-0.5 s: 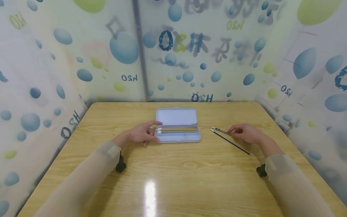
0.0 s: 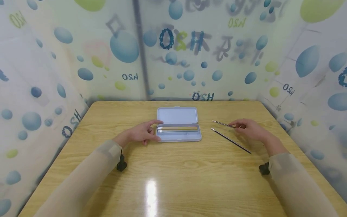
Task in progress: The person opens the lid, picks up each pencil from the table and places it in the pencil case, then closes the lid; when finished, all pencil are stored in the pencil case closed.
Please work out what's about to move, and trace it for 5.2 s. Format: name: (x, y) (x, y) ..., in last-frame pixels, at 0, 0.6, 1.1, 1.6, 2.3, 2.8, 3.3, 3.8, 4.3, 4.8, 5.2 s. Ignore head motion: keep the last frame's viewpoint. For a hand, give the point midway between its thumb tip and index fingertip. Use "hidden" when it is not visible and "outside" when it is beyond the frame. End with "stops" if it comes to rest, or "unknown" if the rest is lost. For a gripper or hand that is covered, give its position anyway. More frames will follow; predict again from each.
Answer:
dark pencil with eraser: (232, 127) (219, 123) (198, 125) (179, 128) (176, 129) stops
right hand: (229, 127) (217, 124) (200, 126) (184, 128) (179, 129) (184, 129) (198, 129) (214, 133) (225, 139) (228, 142) (228, 142)

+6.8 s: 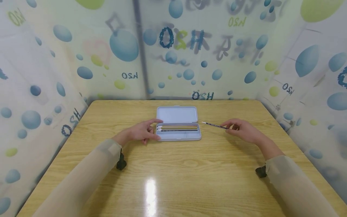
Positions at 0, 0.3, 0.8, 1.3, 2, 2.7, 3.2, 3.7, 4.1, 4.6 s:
dark pencil with eraser: (222, 127) (215, 124) (201, 123) (179, 126) (177, 129) stops
right hand: (221, 129) (214, 126) (199, 125) (182, 127) (177, 128) (178, 128) (181, 128) (192, 125) (202, 123) (199, 116)

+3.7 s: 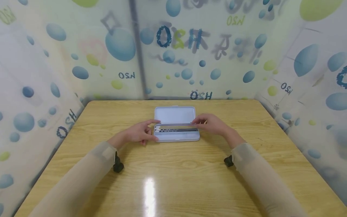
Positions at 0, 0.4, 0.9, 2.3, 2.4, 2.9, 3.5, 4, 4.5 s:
left hand: (156, 130) (152, 121) (151, 113) (152, 110) (152, 110) (153, 110) (154, 112) (155, 123) (156, 129)
right hand: (191, 125) (200, 124) (198, 116) (193, 111) (193, 111) (194, 110) (195, 113) (194, 121) (192, 127)

